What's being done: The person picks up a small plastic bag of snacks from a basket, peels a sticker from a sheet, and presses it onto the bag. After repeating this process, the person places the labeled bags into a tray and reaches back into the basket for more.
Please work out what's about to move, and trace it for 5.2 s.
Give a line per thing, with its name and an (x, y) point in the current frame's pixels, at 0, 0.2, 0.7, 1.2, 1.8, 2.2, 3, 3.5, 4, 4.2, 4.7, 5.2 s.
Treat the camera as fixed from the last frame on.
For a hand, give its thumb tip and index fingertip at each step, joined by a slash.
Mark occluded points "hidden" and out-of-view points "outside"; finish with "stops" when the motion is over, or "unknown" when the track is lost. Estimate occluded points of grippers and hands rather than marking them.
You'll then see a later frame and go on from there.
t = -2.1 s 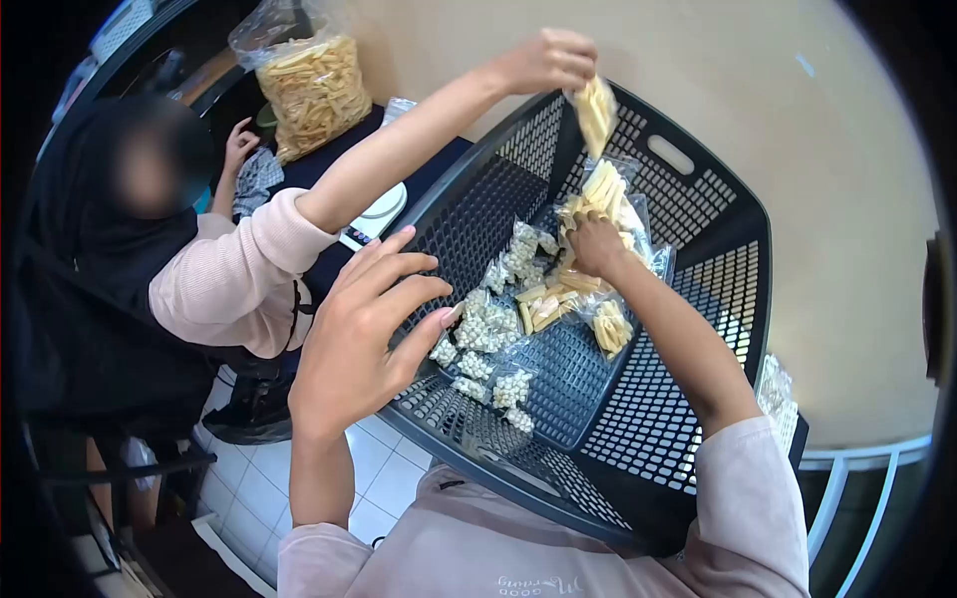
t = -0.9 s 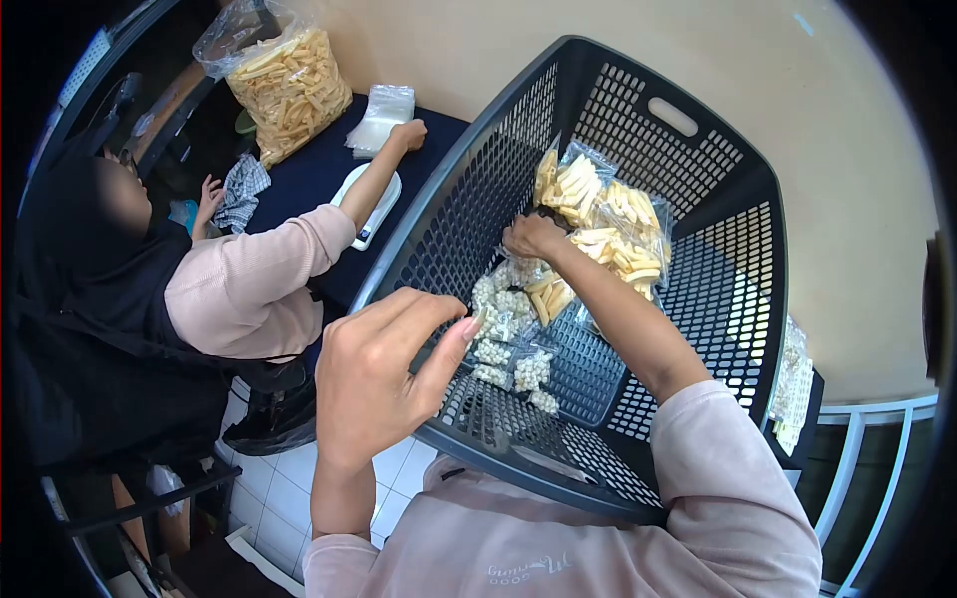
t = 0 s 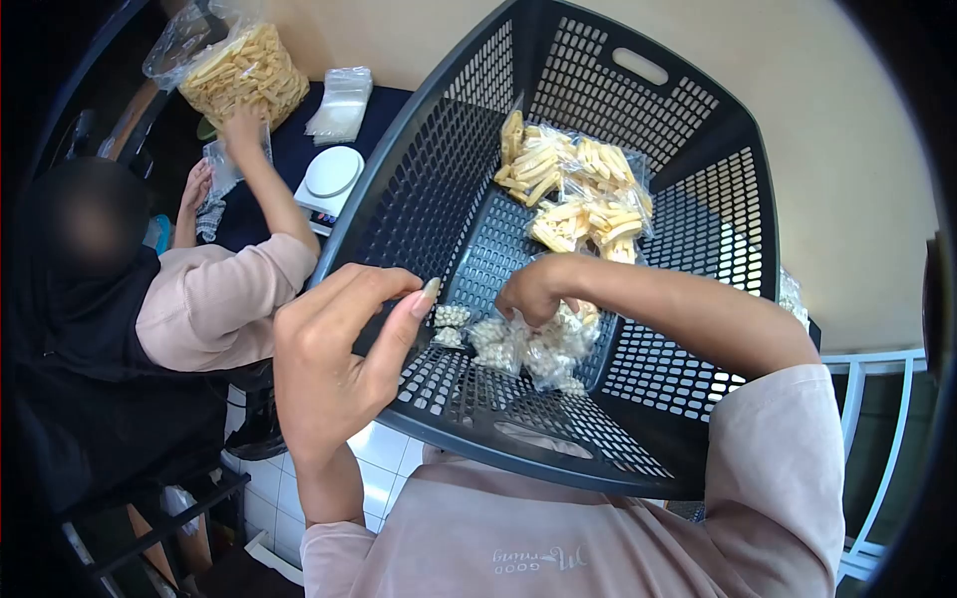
small clear bag of round white snacks: hidden (538, 314) (762, 307) (811, 288) (843, 308) (839, 305) (853, 313) (855, 296) (847, 293) (844, 270) (834, 284) (834, 290)
left hand: (419, 292)/(411, 288) (417, 294)/(413, 283) (733, 328)/(739, 265) (791, 307)/(790, 289) (855, 284)/(848, 282) (854, 288)/(846, 286) (865, 299)/(853, 296) (865, 278)/(857, 281) (858, 272)/(848, 276) (855, 253)/(846, 258) (845, 268)/(835, 268) (845, 274)/(836, 274)
right hand: (543, 316)/(513, 314) (567, 323)/(524, 305) (779, 331)/(767, 218) (830, 272)/(822, 264) (854, 295)/(848, 293) (847, 312)/(843, 313) (859, 303)/(863, 291) (863, 288)/(854, 291) (850, 293)/(843, 302) (829, 320)/(825, 326) (751, 382)/(764, 377) (753, 387)/(754, 389)

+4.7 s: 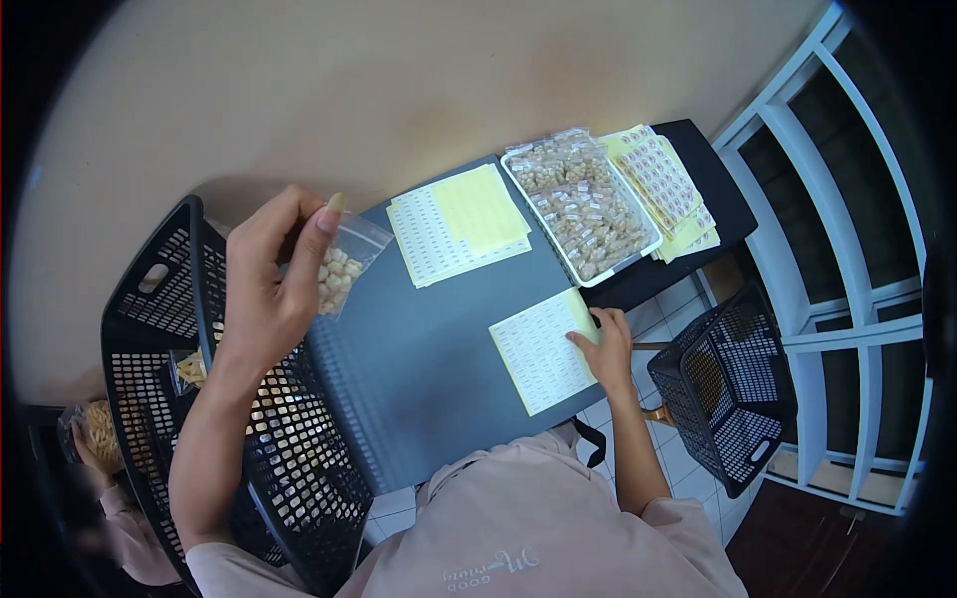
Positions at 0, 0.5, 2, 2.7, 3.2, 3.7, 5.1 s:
small clear bag of round white snacks: (341, 268) (345, 283) (346, 281) (344, 217) (315, 212) (317, 224) (319, 252)
yellow sheet of white stickers: (547, 350) (560, 350) (555, 348) (527, 339) (509, 341) stops
small white sticker: hidden hidden hidden (561, 334) (427, 131) (369, 126) hidden
left hand: (330, 205)/(319, 240) (334, 221)/(322, 254) (337, 222)/(328, 256) (303, 197)/(327, 202) (270, 185)/(301, 194) (288, 193)/(313, 190) (309, 213)/(323, 219)
right hand: (574, 335)/(592, 310) (590, 330)/(598, 327) (594, 332)/(596, 328) (556, 346)/(557, 346) (388, 208)/(441, 138) (347, 174)/(390, 127) (337, 219)/(336, 211)

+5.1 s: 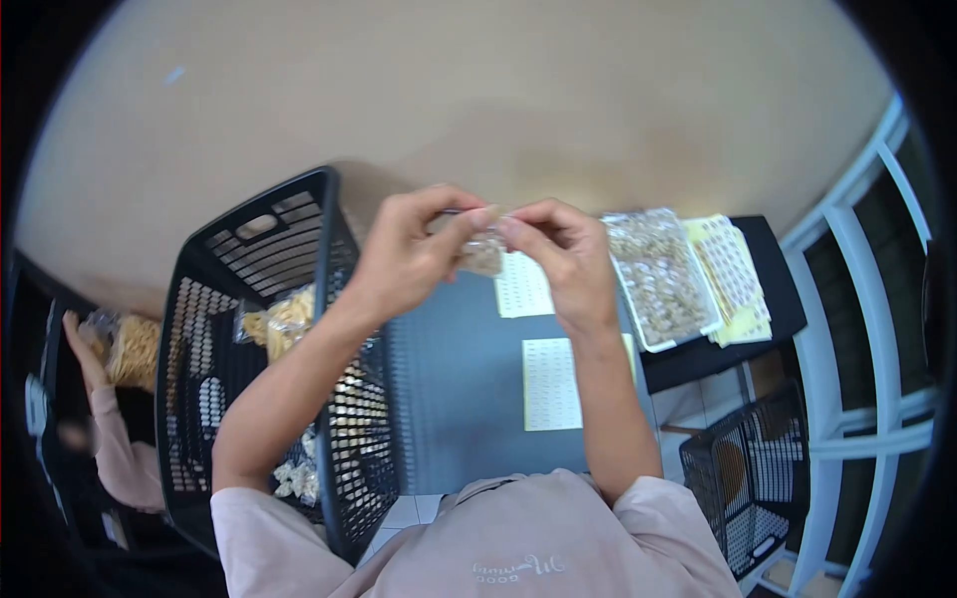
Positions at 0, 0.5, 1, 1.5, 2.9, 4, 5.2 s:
small clear bag of round white snacks: (481, 247) (514, 262) (680, 254) hidden hidden hidden hidden
small clear bag of round white snacks: hidden hidden hidden hidden (224, 329) (532, 199) (479, 286)
left hand: (486, 214)/(488, 223) (504, 239)/(495, 245) (394, 209)/(415, 165) (214, 326)/(214, 311) (217, 322)/(219, 321) (472, 200)/(478, 176) (487, 233)/(479, 232)
right hand: (507, 226)/(504, 221) (537, 255)/(537, 250) (674, 243)/(673, 238) (669, 242)/(673, 229) (677, 267)/(673, 265) (511, 220)/(528, 184) (516, 244)/(501, 233)

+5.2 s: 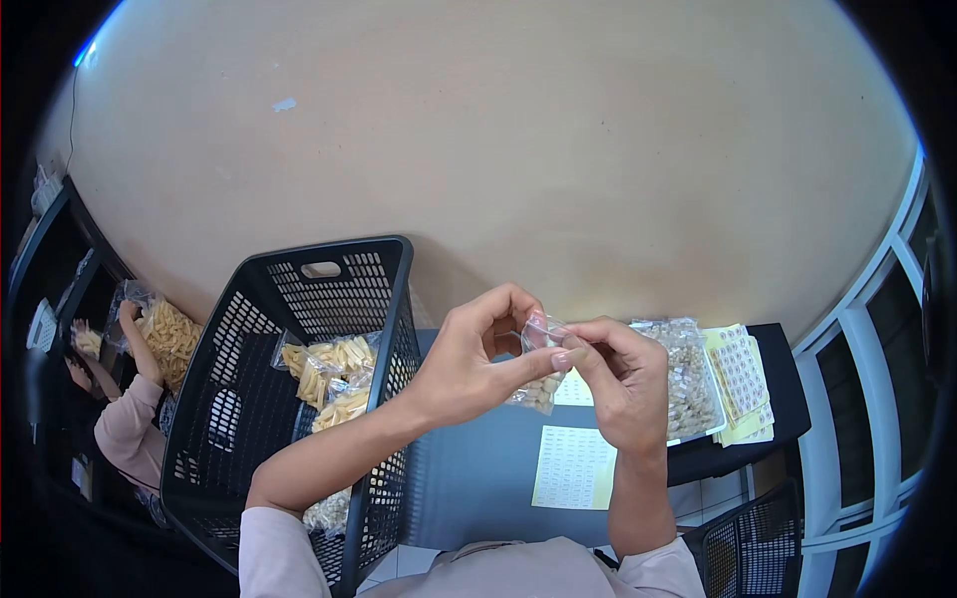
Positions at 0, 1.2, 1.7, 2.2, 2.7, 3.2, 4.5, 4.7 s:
small clear bag of round white snacks: (538, 371) (525, 336) (550, 376) (551, 385) (554, 387) (554, 362) (549, 330) (545, 328)
yellow sheet of white stickers: (583, 468) (583, 468) (603, 482) (613, 491) (614, 492) (613, 480) (597, 469) (597, 469)
left hand: (552, 334)/(545, 332) (510, 295)/(518, 313) (548, 338)/(542, 350) (551, 348)/(544, 360) (559, 351)/(549, 366) (544, 334)/(542, 352) (530, 307)/(541, 321) (529, 306)/(540, 318)
right hand: (569, 344)/(559, 335) (652, 392)/(645, 403) (632, 490)/(652, 472) (641, 483)/(651, 477) (645, 481)/(652, 479) (640, 478)/(644, 477) (582, 335)/(587, 329) (573, 330)/(579, 323)

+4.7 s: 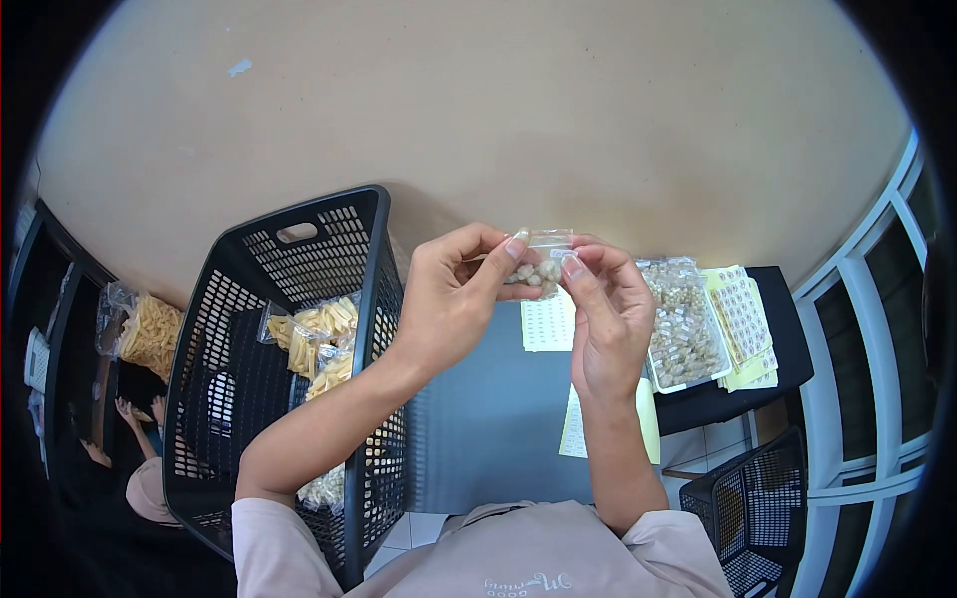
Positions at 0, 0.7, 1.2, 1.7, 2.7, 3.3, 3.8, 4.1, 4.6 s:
small clear bag of round white snacks: (540, 265) (543, 266) (545, 281) (544, 329) (654, 280) hidden hidden hidden hidden
small clear bag of round white snacks: hidden hidden hidden hidden hidden hidden hidden (337, 435) (285, 295)
left hand: (519, 240)/(533, 254) (523, 243)/(537, 258) (529, 251)/(543, 260) (553, 299)/(552, 307) (263, 296)/(265, 275) (267, 407)/(266, 401) (324, 450)/(324, 435) (340, 452)/(341, 432) (281, 317)/(274, 304)
right hand: (572, 265)/(578, 257) (579, 257)/(602, 241) (576, 265)/(589, 246) (563, 316)/(562, 305) (653, 282)/(651, 278) (652, 288)/(651, 285) (663, 297)/(667, 270) (679, 312)/(686, 291) (642, 300)/(642, 284)

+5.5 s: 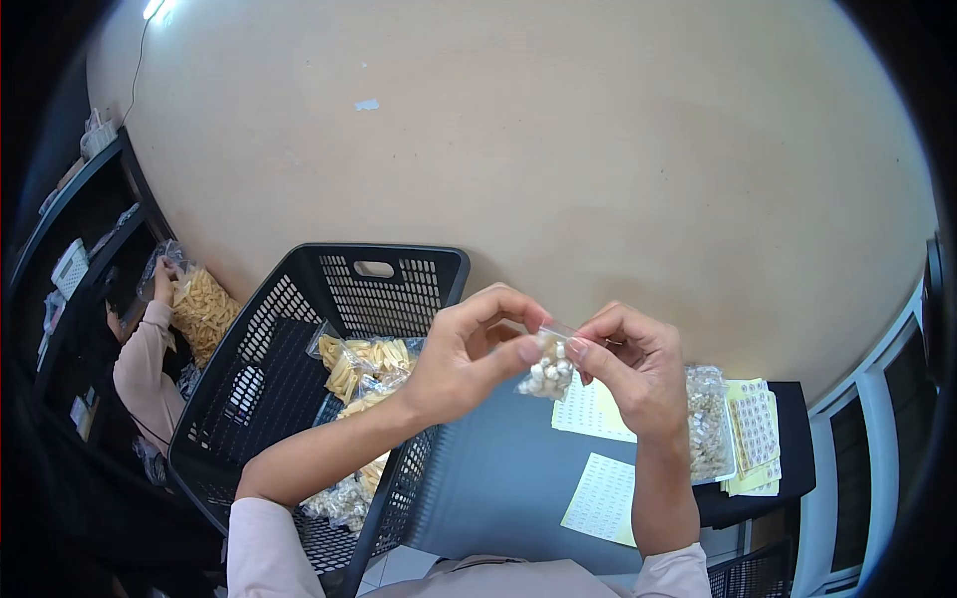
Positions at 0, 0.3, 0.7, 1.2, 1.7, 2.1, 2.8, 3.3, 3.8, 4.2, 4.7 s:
small clear bag of round white snacks: (549, 366) (559, 370) (576, 363) (583, 361) (603, 375) (613, 356) (614, 373) (610, 366) (610, 357) (609, 353) (617, 360)
yellow sheet of white stickers: (613, 501) (613, 501) (613, 501) (613, 501) (613, 501) (613, 501) (619, 509) (616, 516) (618, 513) (614, 509) (631, 486)
left hand: (534, 327)/(543, 326) (568, 338)/(566, 337) (591, 324)/(588, 339) (591, 323)/(587, 335) (622, 335)/(601, 350) (628, 313)/(613, 336) (636, 331)/(627, 360) (626, 331)/(625, 355) (627, 339)/(622, 359) (622, 317)/(628, 349) (627, 331)/(635, 349)
right hand: (577, 345)/(574, 345) (590, 345)/(586, 347) (608, 346)/(604, 349) (625, 342)/(614, 339) (634, 370)/(631, 374) (662, 374)/(656, 379) (644, 508)/(657, 507) (650, 511)/(658, 506) (655, 508)/(658, 507) (644, 508)/(646, 507) (691, 365)/(707, 344)

